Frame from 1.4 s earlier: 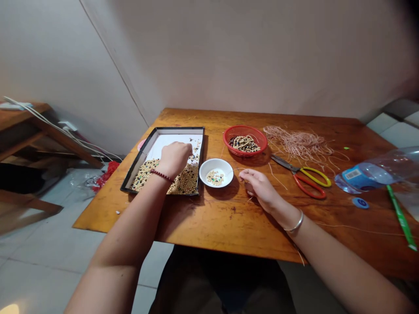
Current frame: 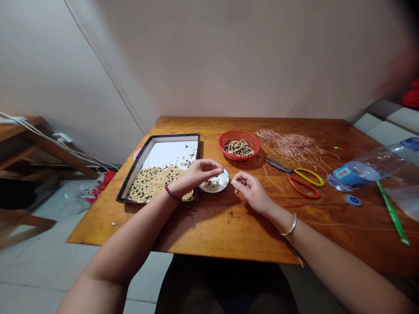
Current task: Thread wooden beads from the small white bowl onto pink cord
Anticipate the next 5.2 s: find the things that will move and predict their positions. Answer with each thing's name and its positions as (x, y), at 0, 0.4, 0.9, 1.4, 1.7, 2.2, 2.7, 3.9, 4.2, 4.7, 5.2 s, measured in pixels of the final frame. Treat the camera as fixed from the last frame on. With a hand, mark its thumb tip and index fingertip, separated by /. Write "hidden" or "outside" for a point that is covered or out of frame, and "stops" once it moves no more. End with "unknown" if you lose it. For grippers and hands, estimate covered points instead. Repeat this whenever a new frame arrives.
left hand: (225, 172)/(223, 171) (221, 179)/(222, 175) (215, 182)/(209, 186) (217, 183)/(215, 185) (221, 172)/(220, 172) (223, 169)/(220, 171) (224, 171)/(222, 173) (213, 183)/(206, 186) (210, 183)/(205, 185) (213, 180)/(211, 181) (223, 172)/(221, 174)

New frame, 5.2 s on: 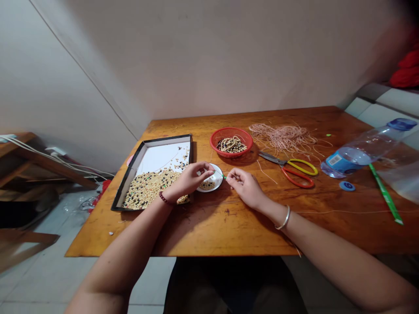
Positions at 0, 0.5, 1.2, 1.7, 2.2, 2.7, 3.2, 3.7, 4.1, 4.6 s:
left hand: (215, 172)/(213, 174) (215, 173)/(213, 174) (211, 169)/(210, 168) (211, 179)/(210, 180) (210, 179)/(206, 180) (211, 179)/(210, 178) (206, 172)/(204, 174) (204, 179)/(201, 181) (204, 179)/(202, 182) (217, 173)/(215, 173)

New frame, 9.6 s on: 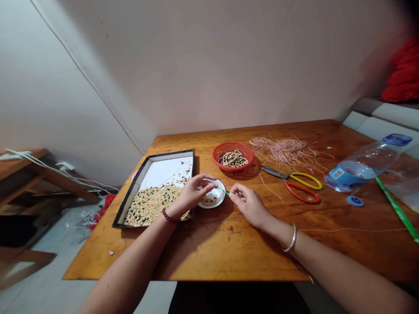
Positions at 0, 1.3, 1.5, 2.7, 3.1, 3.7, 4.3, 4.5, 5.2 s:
left hand: (218, 186)/(217, 181) (218, 186)/(217, 182) (218, 186)/(217, 182) (220, 191)/(220, 193) (219, 188)/(223, 190) (220, 187)/(222, 193) (227, 200)/(223, 200) (227, 200)/(223, 200) (229, 196)/(223, 198)
right hand: (229, 194)/(231, 199) (229, 194)/(232, 199) (229, 194)/(232, 199) (224, 196)/(228, 201) (236, 181)/(231, 190) (232, 187)/(229, 190) (228, 191)/(224, 194) stops

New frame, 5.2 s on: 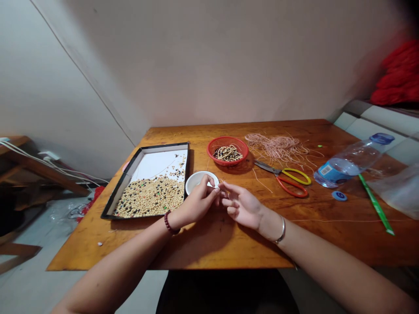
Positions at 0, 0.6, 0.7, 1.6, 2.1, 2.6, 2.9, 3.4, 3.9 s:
left hand: (221, 189)/(215, 190) (221, 191)/(217, 194) (220, 191)/(217, 194) (213, 182)/(208, 176) (216, 180)/(215, 180) (213, 180)/(210, 183) (213, 179)/(211, 182) (217, 183)/(215, 183) (212, 179)/(210, 181)
right hand: (223, 184)/(220, 186) (234, 176)/(234, 181) (234, 176)/(235, 182) (221, 182)/(225, 189) (221, 181)/(225, 189) (222, 181)/(223, 184) (222, 181)/(223, 185) (221, 182)/(222, 188) (226, 177)/(224, 184)

